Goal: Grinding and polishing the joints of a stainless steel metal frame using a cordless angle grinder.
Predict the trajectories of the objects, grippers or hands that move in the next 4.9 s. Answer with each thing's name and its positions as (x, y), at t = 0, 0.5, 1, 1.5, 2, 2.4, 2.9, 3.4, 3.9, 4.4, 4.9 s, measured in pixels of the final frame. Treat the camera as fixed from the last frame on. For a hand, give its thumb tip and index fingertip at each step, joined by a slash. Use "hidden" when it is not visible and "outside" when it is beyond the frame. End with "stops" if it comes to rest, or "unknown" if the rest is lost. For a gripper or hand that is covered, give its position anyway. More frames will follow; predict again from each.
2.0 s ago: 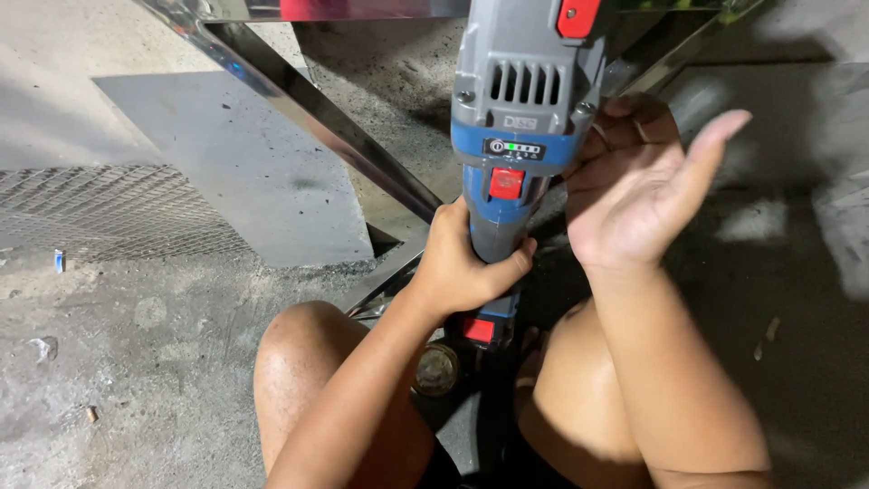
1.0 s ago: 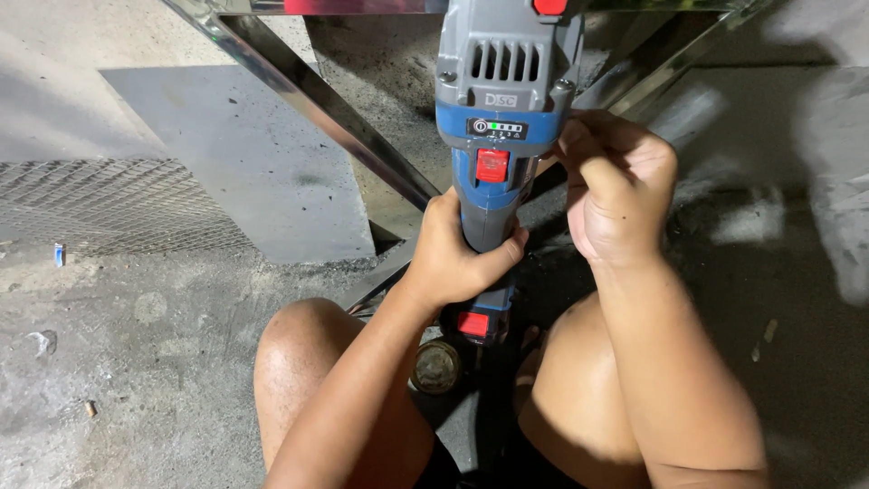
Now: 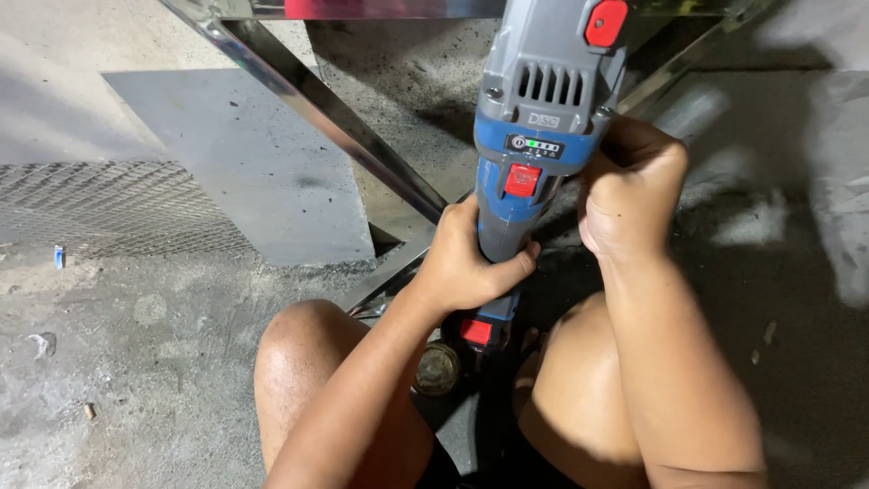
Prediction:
blue and gray cordless angle grinder: (521, 181) (517, 180) (525, 182) (578, 200) (576, 187) (577, 186) (577, 185) (577, 184) (573, 189) (540, 187) (569, 195)
left hand: (529, 255)/(514, 228) (524, 255)/(512, 229) (531, 261)/(518, 230) (544, 273)/(524, 236) (571, 272)/(543, 233) (569, 270)/(542, 232) (565, 269)/(537, 233) (561, 265)/(537, 234) (558, 265)/(534, 234) (564, 253)/(538, 214) (564, 266)/(538, 237)
right hand: (564, 127)/(574, 134) (587, 115)/(590, 128) (594, 109)/(587, 135) (511, 193)/(564, 137) (506, 172)/(544, 151) (509, 174)/(546, 156) (510, 167)/(538, 156) (509, 166)/(533, 158) (509, 168)/(535, 158) (483, 178)/(508, 155) (503, 179)/(527, 170)

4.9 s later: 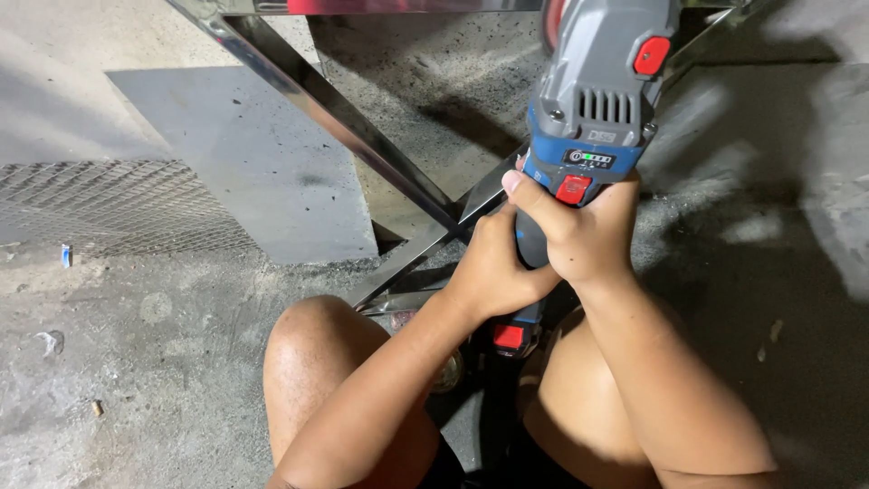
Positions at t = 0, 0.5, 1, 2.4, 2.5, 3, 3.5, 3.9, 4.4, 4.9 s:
blue and gray cordless angle grinder: (573, 189) (568, 184) (590, 180) (639, 174) (648, 175) (604, 181) (593, 179) (601, 183) (579, 192) (542, 190)
left hand: (568, 261)/(541, 232) (570, 257)/(542, 228) (575, 258)/(546, 230) (595, 282)/(566, 228) (596, 291)/(568, 240) (572, 279)/(547, 236) (570, 270)/(545, 234) (567, 275)/(545, 238) (570, 274)/(541, 243) (563, 269)/(526, 239)
right hand: (507, 173)/(531, 165) (505, 171)/(533, 160) (522, 160)/(547, 152) (563, 153)/(601, 140) (574, 160)/(605, 148) (531, 169)/(559, 162) (540, 173)/(558, 140) (528, 167)/(563, 153) (515, 176)/(540, 173) (491, 180)/(516, 162)

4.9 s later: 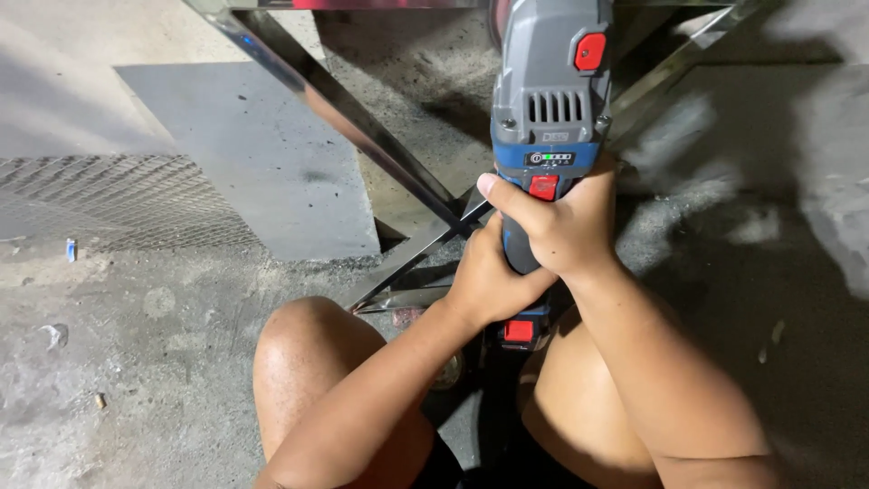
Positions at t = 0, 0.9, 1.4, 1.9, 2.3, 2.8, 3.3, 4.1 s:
blue and gray cordless angle grinder: (543, 187) (542, 191) (545, 190) (555, 195) (560, 187) (552, 181) (564, 179) (558, 182)
right hand: (492, 176)/(517, 158) (493, 183)/(511, 168) (489, 177)/(509, 165) (501, 178)/(521, 166) (500, 170)/(519, 162) (491, 160)/(516, 156) (504, 153)/(524, 165) (495, 168)/(520, 151)

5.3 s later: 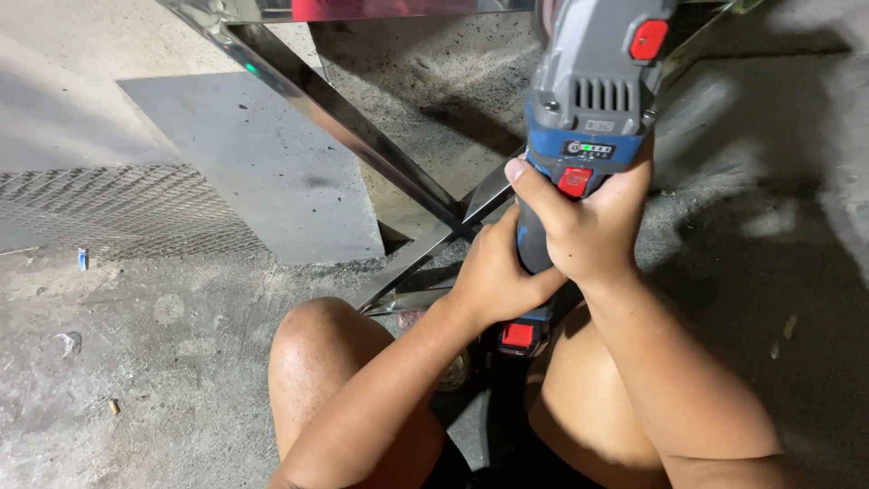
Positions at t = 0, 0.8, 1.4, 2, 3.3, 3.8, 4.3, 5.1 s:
blue and gray cordless angle grinder: (574, 182) (569, 178) (561, 182) (599, 179) (630, 167) (677, 177) (682, 183) (692, 193)
right hand: (520, 159)/(588, 103) (518, 166)/(564, 108) (510, 173)/(551, 119) (547, 164)/(597, 113) (590, 154)/(614, 127) (746, 118)/(714, 103) unknown

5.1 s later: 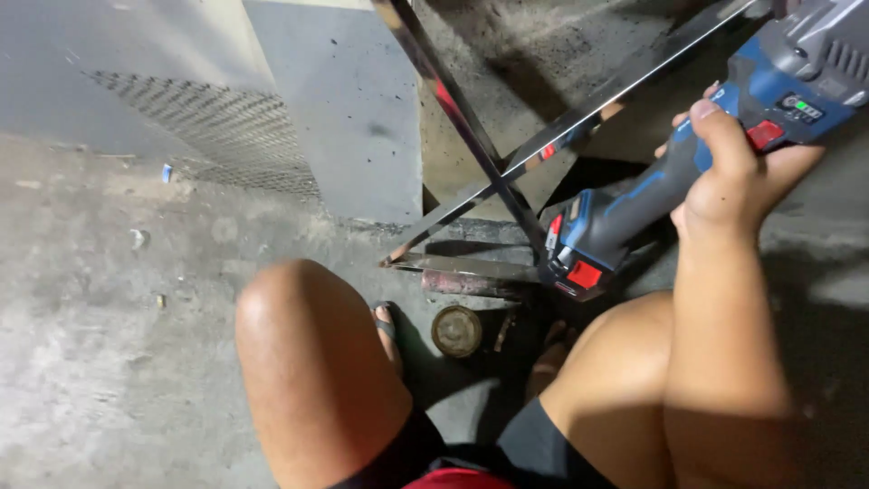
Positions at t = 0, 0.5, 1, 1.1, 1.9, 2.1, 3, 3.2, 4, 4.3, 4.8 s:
blue and gray cordless angle grinder: (762, 134) (757, 114) (735, 94) (719, 99) (684, 106) (695, 108) (692, 109) (685, 109) (660, 107) (693, 107) (678, 109)
left hand: (243, 279)/(232, 260) (360, 460)/(334, 410) (531, 285)/(509, 243) (567, 229)/(549, 170) (645, 188)/(629, 153) (643, 190)/(625, 155) (638, 191)/(615, 158) (635, 192)/(616, 159) (627, 188)/(608, 157) (630, 190)/(618, 136) (633, 191)/(624, 150)
right hand: (712, 112)/(777, 90) (715, 95)/(788, 63) (680, 79)/(727, 34) (669, 81)/(722, 35) (641, 75)/(691, 22) (651, 76)/(699, 24) (650, 74)/(705, 19) (646, 75)/(698, 25) (623, 74)/(675, 25) (654, 77)/(704, 20) (730, 47)/(709, 20)

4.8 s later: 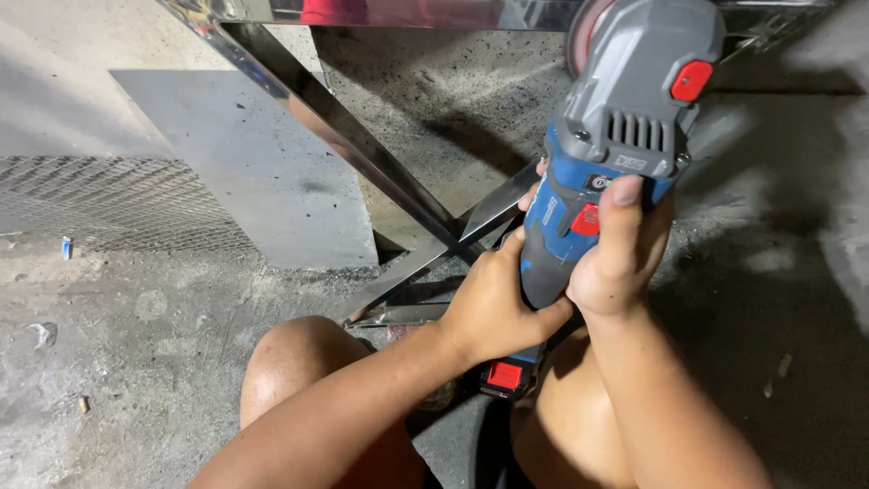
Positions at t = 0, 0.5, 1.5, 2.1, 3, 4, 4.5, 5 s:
blue and gray cordless angle grinder: (588, 220) (566, 213) (565, 207) (568, 213) (556, 210) (567, 213) (553, 209) (601, 213)
left hand: (562, 300)/(544, 247) (562, 291)/(540, 250) (562, 284)/(535, 246) (568, 283)/(536, 244) (570, 279)/(537, 245) (565, 282)/(536, 247) (567, 273)/(533, 241) (576, 278)/(542, 234)
right hand: (625, 182)/(598, 134) (589, 173)/(585, 114) (588, 165)/(582, 105) (603, 172)/(564, 128) (582, 169)/(571, 108) (601, 173)/(597, 113) (582, 168)/(578, 103) (654, 178)/(607, 129)

